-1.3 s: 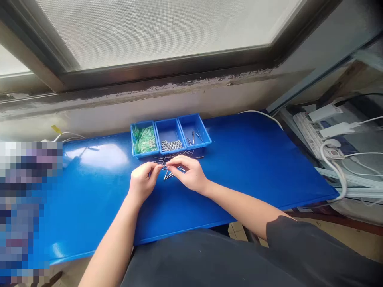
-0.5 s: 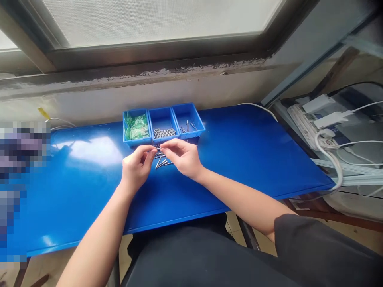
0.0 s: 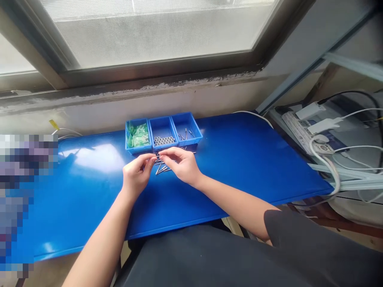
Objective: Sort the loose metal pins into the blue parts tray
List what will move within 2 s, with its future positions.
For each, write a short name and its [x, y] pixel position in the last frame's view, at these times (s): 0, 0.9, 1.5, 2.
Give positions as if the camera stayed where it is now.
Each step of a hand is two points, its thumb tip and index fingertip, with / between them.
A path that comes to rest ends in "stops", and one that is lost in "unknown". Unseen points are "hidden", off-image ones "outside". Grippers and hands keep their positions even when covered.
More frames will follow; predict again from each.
left hand: [155, 160]/[154, 158] [147, 158]/[149, 159] [151, 159]/[150, 161] [153, 159]/[152, 163]

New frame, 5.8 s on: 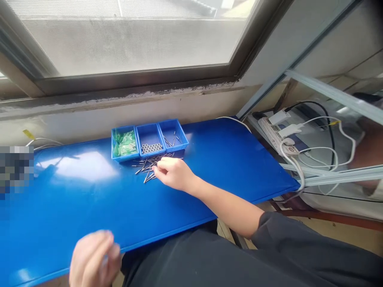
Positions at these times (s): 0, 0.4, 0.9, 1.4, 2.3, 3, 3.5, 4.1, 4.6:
right hand: [154, 168]/[164, 176] [161, 153]/[159, 151] [164, 151]/[158, 152] [166, 150]/[160, 152] [164, 152]/[159, 153] [162, 154]/[159, 155] [160, 156]/[158, 156] [159, 156]/[158, 158] [155, 167]/[152, 166]

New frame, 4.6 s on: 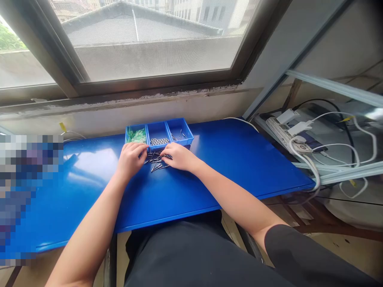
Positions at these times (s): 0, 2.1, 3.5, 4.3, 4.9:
right hand: [163, 159]/[160, 158] [163, 161]/[159, 162] [161, 166]/[157, 165] unknown

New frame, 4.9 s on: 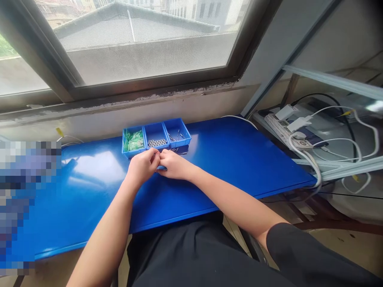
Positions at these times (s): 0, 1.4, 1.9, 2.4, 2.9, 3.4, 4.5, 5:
left hand: [157, 157]/[159, 159] [149, 256]/[154, 247] [149, 162]/[149, 162] [150, 159]/[150, 157] [151, 160]/[151, 158] [150, 159]/[149, 163] [150, 158]/[149, 157] [149, 158]/[149, 156]
right hand: [157, 171]/[156, 170] [159, 168]/[160, 171] [159, 160]/[160, 162] [158, 159]/[159, 159] [158, 157]/[158, 158] [157, 159]/[156, 159] [157, 154]/[155, 154] [157, 155]/[155, 155]

